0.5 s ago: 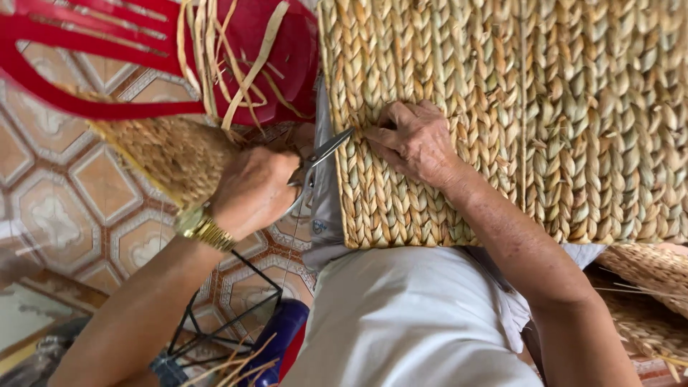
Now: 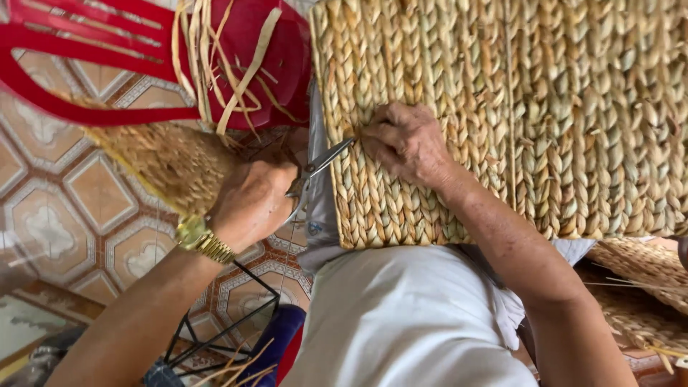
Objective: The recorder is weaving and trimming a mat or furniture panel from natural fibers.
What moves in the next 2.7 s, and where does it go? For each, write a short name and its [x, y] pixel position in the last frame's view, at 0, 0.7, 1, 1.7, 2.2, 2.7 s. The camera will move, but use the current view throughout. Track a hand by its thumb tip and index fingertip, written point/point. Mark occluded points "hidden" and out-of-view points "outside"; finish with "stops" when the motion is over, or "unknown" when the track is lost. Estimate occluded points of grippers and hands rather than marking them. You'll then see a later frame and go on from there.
metal scissors: [314, 171] [324, 154] [296, 174] [311, 167] [313, 142] [319, 144]
woven fiber panel: [505, 108] [505, 108] [505, 108] [505, 108] [507, 121] [494, 101]
left hand: [280, 190]/[281, 191] [296, 170]/[293, 178] [263, 196]/[268, 193] [287, 184]/[288, 188] [333, 166]/[313, 145] [337, 145]/[325, 126]
right hand: [367, 149]/[360, 134] [370, 147]/[363, 131] [369, 144]/[365, 131] [369, 144]/[364, 129] [407, 131]/[408, 125] outside

